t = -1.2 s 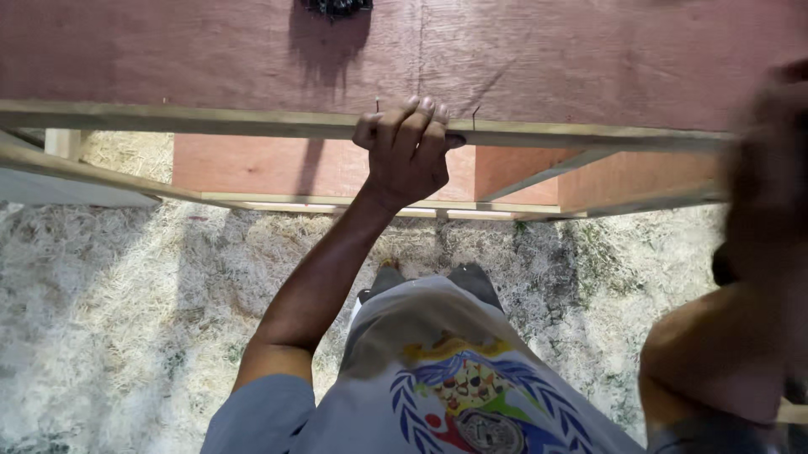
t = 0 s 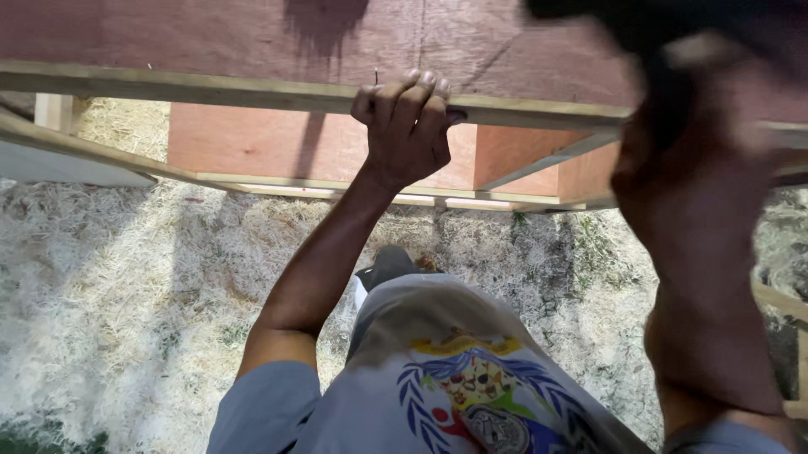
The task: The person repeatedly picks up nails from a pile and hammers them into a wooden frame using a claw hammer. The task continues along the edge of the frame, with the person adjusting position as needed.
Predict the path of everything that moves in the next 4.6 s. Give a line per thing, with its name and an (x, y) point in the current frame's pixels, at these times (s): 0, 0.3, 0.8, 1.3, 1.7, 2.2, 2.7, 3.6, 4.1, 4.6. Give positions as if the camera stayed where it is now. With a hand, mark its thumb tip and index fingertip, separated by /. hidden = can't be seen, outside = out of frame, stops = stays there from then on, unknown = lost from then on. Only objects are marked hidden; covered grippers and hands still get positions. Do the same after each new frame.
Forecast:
claw hammer with black handle: (667, 82) (564, 126) (589, 166) (622, 219) (656, 66) (552, 76) (474, 129) (798, 83) outside outside
left hand: (457, 106)/(442, 93) (458, 106)/(444, 93) (384, 115)/(349, 65) (382, 117)/(362, 82) (378, 112)/(360, 86) (380, 113)/(357, 96) (374, 81)/(349, 60) outside unknown
right hand: (638, 126)/(642, 92) (571, 137)/(579, 100) (589, 141)/(604, 92) (571, 118)/(575, 75) (535, 115)/(545, 71) (512, 126)/(517, 102) (479, 146)/(490, 118) (749, 76)/(766, 78) outside/(804, 46) (801, 43)/(794, 49)

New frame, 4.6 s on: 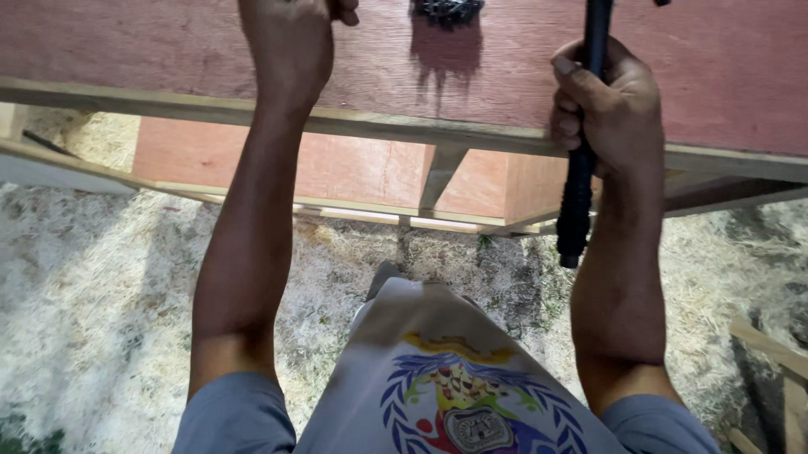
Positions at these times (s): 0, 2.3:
claw hammer with black handle: (590, 95) (615, 94)
right hand: (564, 61)/(566, 66) (587, 50)/(596, 60)

